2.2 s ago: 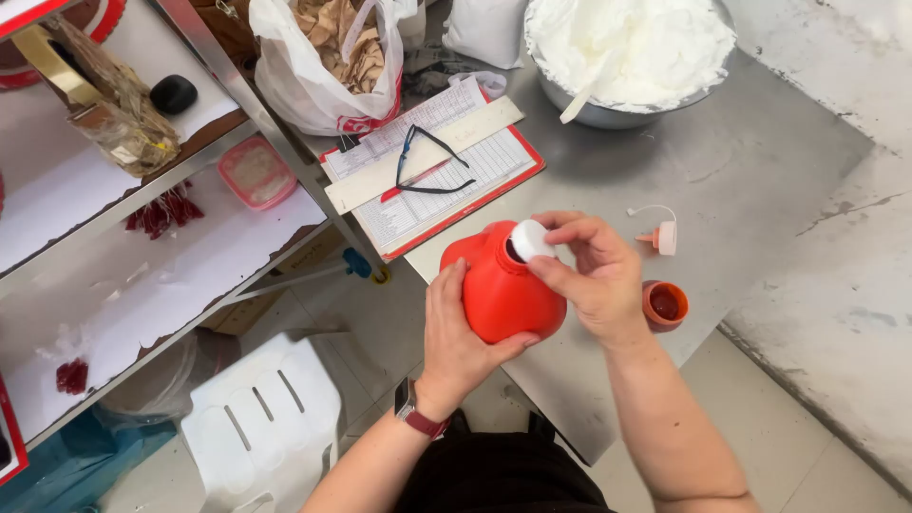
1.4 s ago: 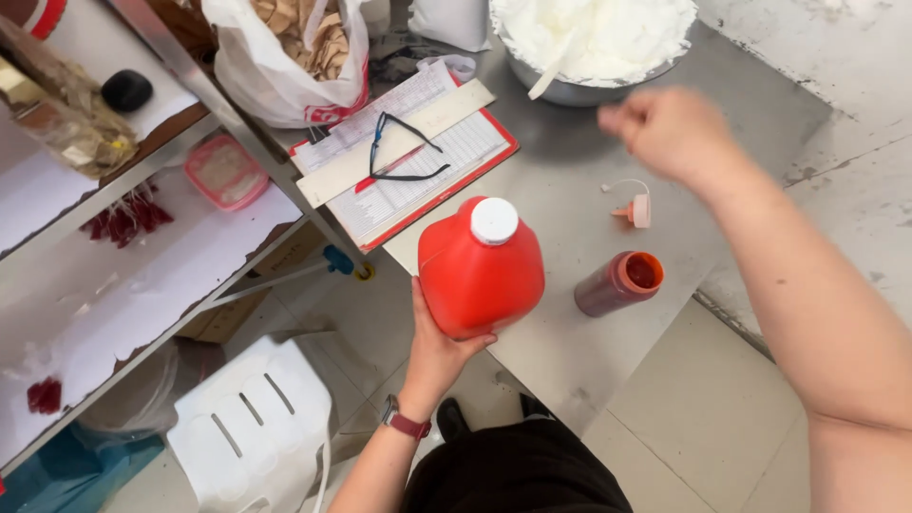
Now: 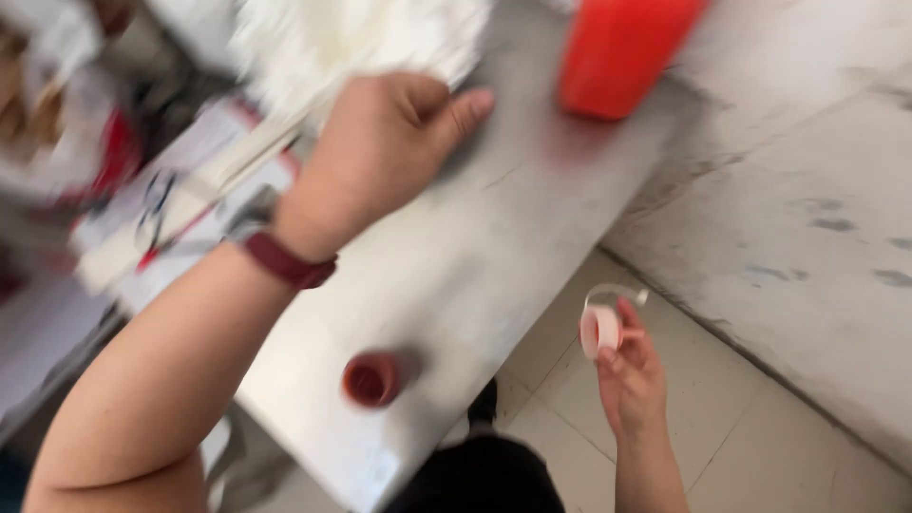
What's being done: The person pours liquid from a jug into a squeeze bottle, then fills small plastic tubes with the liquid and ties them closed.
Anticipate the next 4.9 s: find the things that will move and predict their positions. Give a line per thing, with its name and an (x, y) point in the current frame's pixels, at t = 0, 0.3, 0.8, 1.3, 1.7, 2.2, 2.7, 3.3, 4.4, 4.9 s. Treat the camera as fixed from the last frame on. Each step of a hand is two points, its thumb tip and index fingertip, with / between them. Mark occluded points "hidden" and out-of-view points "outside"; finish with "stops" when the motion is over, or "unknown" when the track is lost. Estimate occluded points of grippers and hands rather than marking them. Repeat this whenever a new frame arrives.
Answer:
squeeze bottle of red liquid: (375, 378) (375, 378) (380, 412) outside outside outside outside outside outside outside
nozzle cap with tethered tip: (603, 332) (427, 347) (305, 451) outside outside outside outside outside outside outside
left hand: (465, 118)/(425, 142) (354, 412)/(278, 297) (413, 443)/(393, 358) outside/(143, 458) outside outside outside outside outside outside
right hand: (607, 349)/(607, 328) (448, 373)/(447, 286) (391, 434)/(354, 392) outside/(120, 445) outside outside outside outside outside outside

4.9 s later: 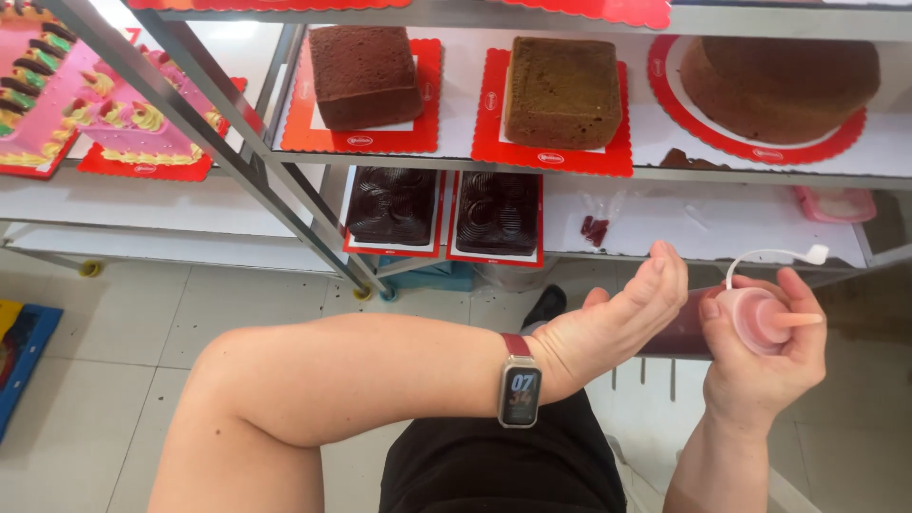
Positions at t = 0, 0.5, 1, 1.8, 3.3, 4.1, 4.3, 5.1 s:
squeeze bottle of red liquid: (694, 323) (566, 341) (540, 306) (750, 248) hidden (805, 207) stops
nozzle cap with tethered tip: (761, 321) (613, 309) (557, 266) hidden hidden (834, 192) stops
white plastic chair: (648, 406) (648, 406) (648, 406) hidden (578, 317) (634, 287) stops
left hand: (588, 291)/(664, 258) (591, 387)/(572, 294) (574, 322)/(534, 278) (598, 328)/(583, 315) (527, 312)/(520, 314) (565, 279)/(561, 277) (542, 293)/(535, 292) (620, 310)/(611, 307)
right hand: (708, 301)/(781, 276) (585, 345)/(602, 250) (528, 274)/(559, 216) (744, 213)/(777, 190) (574, 309)/(577, 305) (727, 305)/(728, 320) (731, 332)/(734, 349) (732, 242)/(731, 240)

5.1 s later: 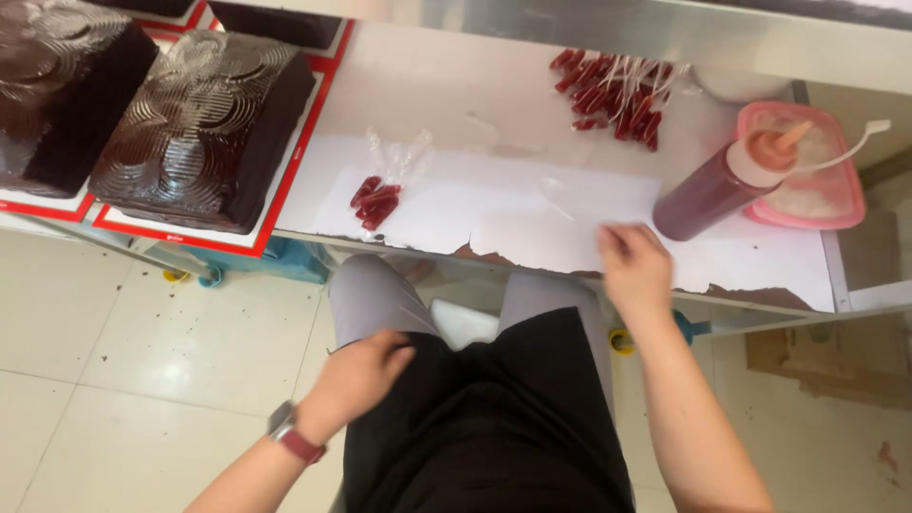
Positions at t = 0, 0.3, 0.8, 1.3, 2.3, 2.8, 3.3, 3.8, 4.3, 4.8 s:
clear empty plastic tube: (559, 201) (561, 204) (520, 289) (512, 313) (519, 301) (518, 303) (519, 302) (540, 306) (528, 303) (520, 302)
left hand: (406, 351)/(401, 342) (534, 279)/(544, 244) (529, 279)/(524, 279) (522, 289)/(526, 290) (538, 279)/(533, 273) (535, 278)/(523, 289) (529, 280)/(522, 285) (541, 281)/(538, 285) (538, 279)/(535, 276) (535, 288)/(526, 289)
right hand: (604, 237)/(608, 233) (544, 256)/(550, 255) (576, 265)/(578, 259) (533, 290)/(542, 278) (545, 271)/(551, 280) (537, 269)/(546, 281) (540, 282)/(538, 283) (552, 281)/(548, 289) (555, 280)/(555, 282) (552, 280)/(555, 278)

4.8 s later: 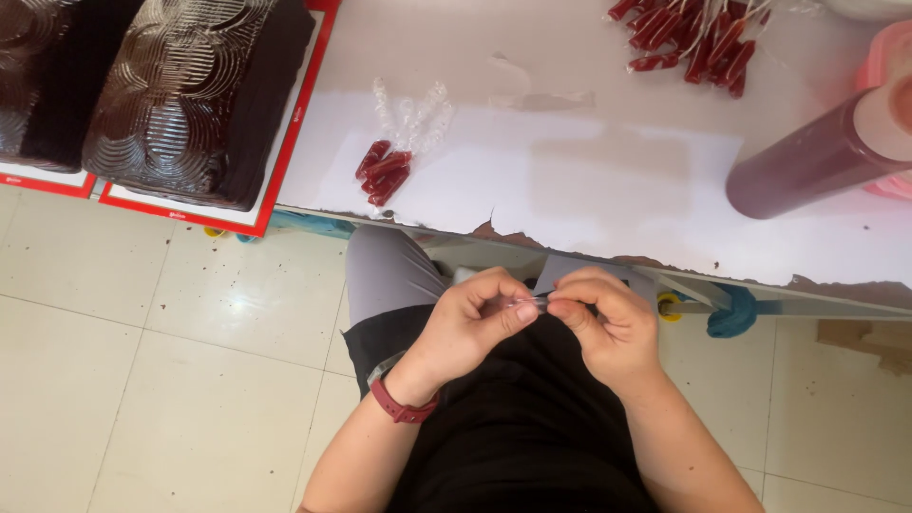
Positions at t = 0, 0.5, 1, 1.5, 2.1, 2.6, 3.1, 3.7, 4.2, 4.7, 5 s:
clear empty plastic tube: (539, 299) (539, 304) (535, 313) (534, 303) (533, 318) (517, 288) (492, 297) (486, 307) (490, 304) (516, 315) (512, 304)
left hand: (534, 314)/(524, 313) (530, 319)/(537, 299) (533, 321)/(525, 325) (528, 318)/(528, 314) (538, 327)/(523, 340) (508, 292)/(515, 279) (469, 270)/(472, 264) (460, 266)/(463, 272) (466, 269)/(465, 266) (502, 296)/(504, 275) (495, 289)/(489, 266)
right hand: (553, 307)/(559, 302) (542, 312)/(550, 306) (540, 331)/(547, 322) (543, 310)/(545, 300) (542, 307)/(558, 315) (525, 325)/(534, 260) (506, 323)/(492, 309) (509, 339)/(490, 329) (515, 330)/(494, 324) (502, 339)/(501, 278) (517, 320)/(501, 304)

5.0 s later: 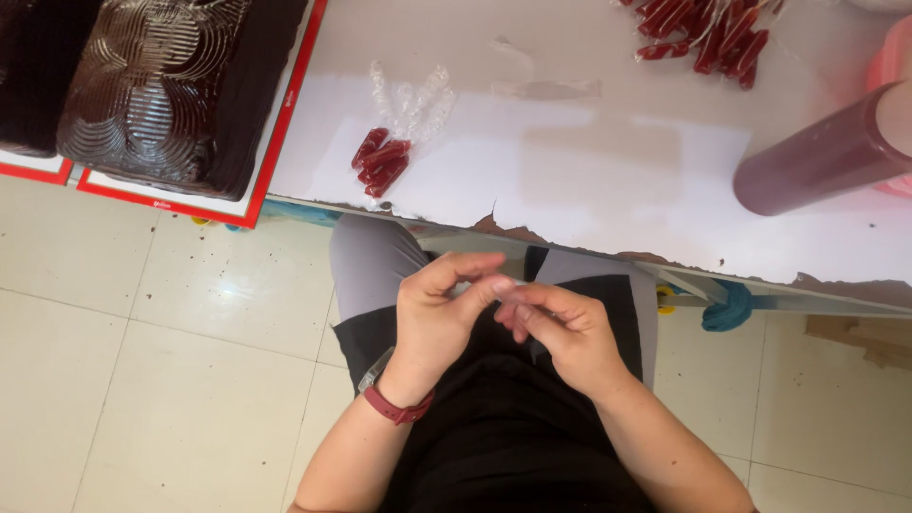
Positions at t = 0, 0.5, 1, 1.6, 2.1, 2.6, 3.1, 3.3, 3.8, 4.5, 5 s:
squeeze bottle of red liquid: (821, 157) (821, 157) (821, 157) (821, 157) (821, 157) (821, 157) (821, 157) (821, 157) (809, 130) (728, 174) (677, 162)
nozzle cap with tethered tip: (898, 118) (898, 118) (898, 118) (898, 118) (898, 118) (898, 118) (898, 118) (898, 118) (864, 70) (580, 256) (564, 255)
clear empty plastic tube: (519, 296) (525, 305) (493, 302) (522, 254) (523, 256) (514, 265) (501, 276) (494, 301) hidden hidden (529, 277)
left hand: (502, 281)/(496, 257) (499, 270)/(504, 247) (450, 263)/(453, 253) (535, 295)/(528, 247) (487, 217)/(492, 207) (558, 274)/(550, 261) (459, 185)/(458, 178) (402, 181)/(402, 160) (487, 258)/(486, 245) (522, 291)/(519, 269) (527, 284)/(514, 247)
right hand: (523, 312)/(506, 295) (537, 291)/(527, 294) (531, 308)/(513, 329) (511, 280)/(499, 261) (539, 278)/(525, 286) (525, 286)/(520, 236) (514, 354)/(494, 347) (632, 315)/(622, 267) (860, 147)/(810, 101) (760, 207)/(696, 148) (697, 168)/(653, 130)

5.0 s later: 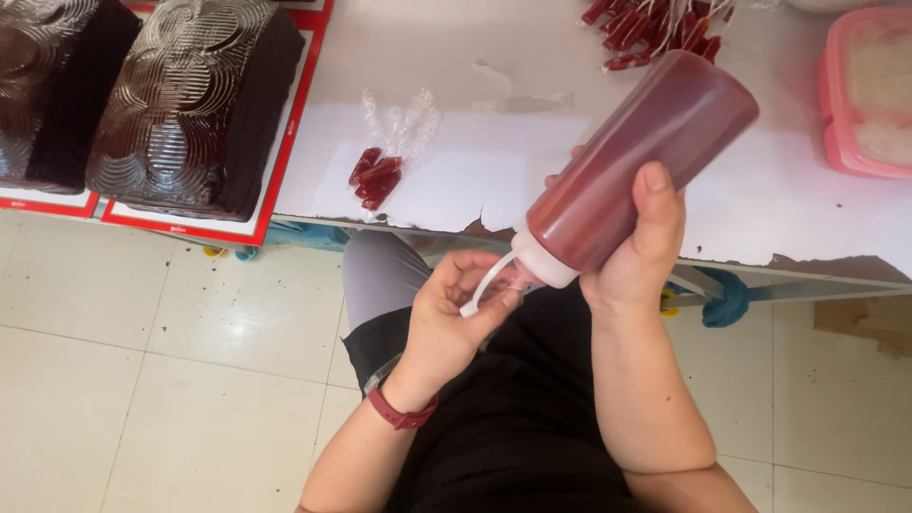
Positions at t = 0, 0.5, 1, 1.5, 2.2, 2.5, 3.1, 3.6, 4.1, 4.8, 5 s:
squeeze bottle of red liquid: (637, 167) (602, 175) (580, 194) (590, 191) (580, 178) (574, 183) (571, 184) (558, 194) (572, 178) (556, 198) (580, 190)
nozzle cap with tethered tip: (540, 262) (537, 274) (542, 290) (544, 285) (522, 270) (531, 275) (529, 281) (537, 295) (536, 277) (530, 290) (539, 286)
clear empty plastic tube: (516, 288) (476, 362) (469, 383) (471, 381) (491, 351) (468, 366) (507, 370) (494, 357) (503, 340) (506, 326) (514, 335)
left hand: (514, 295)/(500, 260) (519, 298)/(488, 233) (530, 306)/(521, 251) (534, 304)/(533, 260) (508, 299)/(500, 245) (510, 307)/(504, 257) (514, 310)/(500, 247) (522, 321)/(520, 268) (527, 301)/(526, 270) (526, 302)/(517, 261) (528, 316)/(520, 255)
right hand: (650, 169)/(613, 139) (614, 165)/(602, 139) (635, 181)/(553, 168) (643, 183)/(564, 167) (638, 182)/(557, 159) (601, 190)/(546, 170) (592, 196)/(537, 181) (581, 199)/(536, 174) (600, 189)/(556, 165) (540, 208)/(566, 160) (566, 192)/(589, 159)

